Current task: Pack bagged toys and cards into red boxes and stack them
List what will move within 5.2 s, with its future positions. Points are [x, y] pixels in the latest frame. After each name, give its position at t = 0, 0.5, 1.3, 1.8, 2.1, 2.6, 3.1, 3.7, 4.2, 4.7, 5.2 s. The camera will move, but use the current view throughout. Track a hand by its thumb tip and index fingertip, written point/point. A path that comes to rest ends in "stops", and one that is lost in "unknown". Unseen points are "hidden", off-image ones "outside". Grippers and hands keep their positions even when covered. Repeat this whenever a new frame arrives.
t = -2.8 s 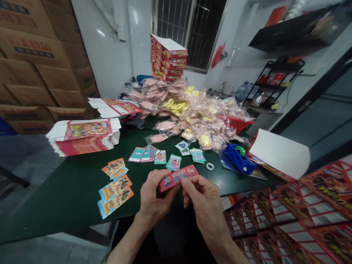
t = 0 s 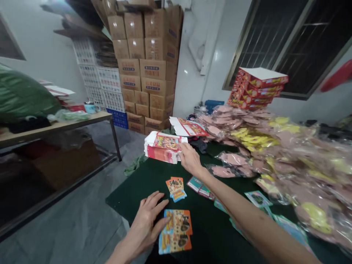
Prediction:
red printed toy box: [167, 142] [165, 144] [231, 239] [258, 257] [265, 253] [293, 262] outside [240, 213] [243, 217] [242, 223] [237, 215]
left hand: [168, 219]/[170, 204] [166, 217]/[168, 202] [236, 234]/[235, 221] outside/[260, 263] outside/[236, 209] outside/[277, 249] unknown
right hand: [178, 155]/[176, 147] [165, 148]/[169, 146] [234, 223]/[235, 197] [268, 254]/outside outside outside outside [305, 251]/[320, 244] outside outside [267, 227]/[275, 211]

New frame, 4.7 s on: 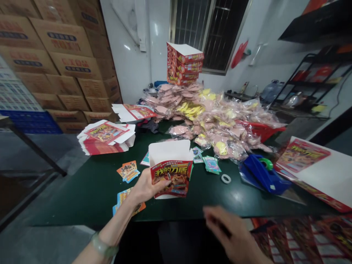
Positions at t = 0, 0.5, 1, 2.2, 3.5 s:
red printed toy box: [171, 173] [166, 169] [171, 171] [166, 178] [166, 186]
left hand: [172, 180]/[173, 170] [170, 178]/[170, 167] [171, 181]/[173, 171] [149, 163]/[148, 152] [160, 181]/[166, 173]
right hand: [210, 223]/[203, 217] [181, 167]/[184, 155] [160, 223]/[161, 201] [182, 162]/[181, 150] [182, 171]/[177, 169]

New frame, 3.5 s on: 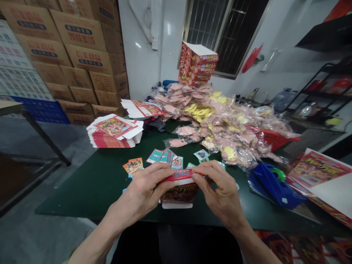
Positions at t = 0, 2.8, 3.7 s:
red printed toy box: [179, 187] [194, 184] [210, 188]
left hand: [173, 181]/[179, 174] [191, 182]/[182, 170] [203, 194]/[217, 185]
right hand: [196, 173]/[191, 171] [302, 200]/[300, 201] [213, 188]/[212, 208]

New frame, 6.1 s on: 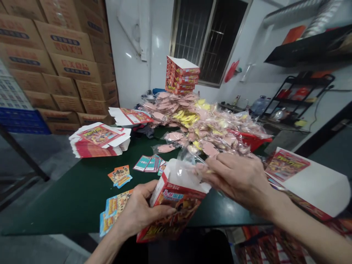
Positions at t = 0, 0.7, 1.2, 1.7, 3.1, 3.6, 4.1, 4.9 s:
red printed toy box: [175, 205] [176, 202] [170, 194] [158, 207] [9, 218] hidden hidden [127, 201]
bagged pink and yellow toy: [190, 167] [179, 181] [170, 192] hidden hidden hidden hidden hidden
small bunch of orange and teal cards: [118, 205] [118, 205] [118, 205] [118, 205] [145, 192] [182, 166] [183, 170] [183, 169]
left hand: [174, 207]/[172, 192] [182, 228]/[180, 205] [173, 219]/[171, 197] [150, 225]/[149, 215] [30, 221]/[1, 215] unknown
right hand: [207, 174]/[212, 171] [191, 191]/[192, 197] [186, 192]/[171, 195] [199, 185]/[190, 176] [140, 201]/[145, 207] [185, 170]/[179, 167] [184, 182]/[180, 177] [181, 179]/[181, 178]

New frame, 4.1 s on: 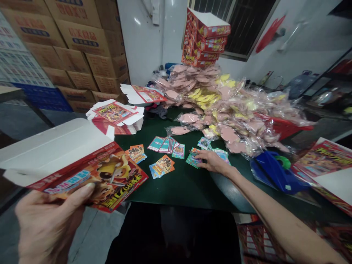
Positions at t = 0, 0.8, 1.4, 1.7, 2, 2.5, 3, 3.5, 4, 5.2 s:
red printed toy box: hidden [143, 180] [152, 181] [179, 177] [196, 182] [189, 183] [190, 179] [190, 182] [193, 183] [197, 183]
small bunch of orange and teal cards: [197, 153] [197, 152] [208, 144] [240, 153] [255, 181] [212, 174] [191, 171] [192, 175] hidden hidden
right hand: [198, 165]/[193, 160] [195, 162]/[194, 161] [214, 149]/[211, 152] [262, 156]/[258, 149] [262, 181]/[266, 180] [188, 215]/[193, 190] [206, 180]/[216, 165] [216, 178]/[215, 168] [217, 193]/[210, 176] [214, 186]/[215, 172]

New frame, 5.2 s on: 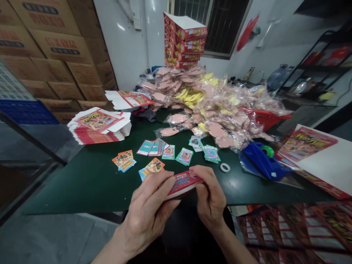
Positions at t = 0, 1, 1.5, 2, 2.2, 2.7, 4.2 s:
red printed toy box: [180, 183] [174, 179] [179, 178] [182, 177] [187, 179] [189, 182] [191, 180]
left hand: [171, 198]/[179, 182] [179, 184]/[166, 162] [183, 180]/[167, 157] [184, 177]/[171, 159] [185, 178]/[176, 160] [190, 187]/[180, 169] [186, 187]/[199, 173]
right hand: [198, 183]/[195, 170] [281, 161]/[280, 162] [290, 160]/[287, 160] [283, 171]/[285, 171] [263, 185]/[261, 193] [202, 185]/[198, 194] [195, 180]/[196, 195]

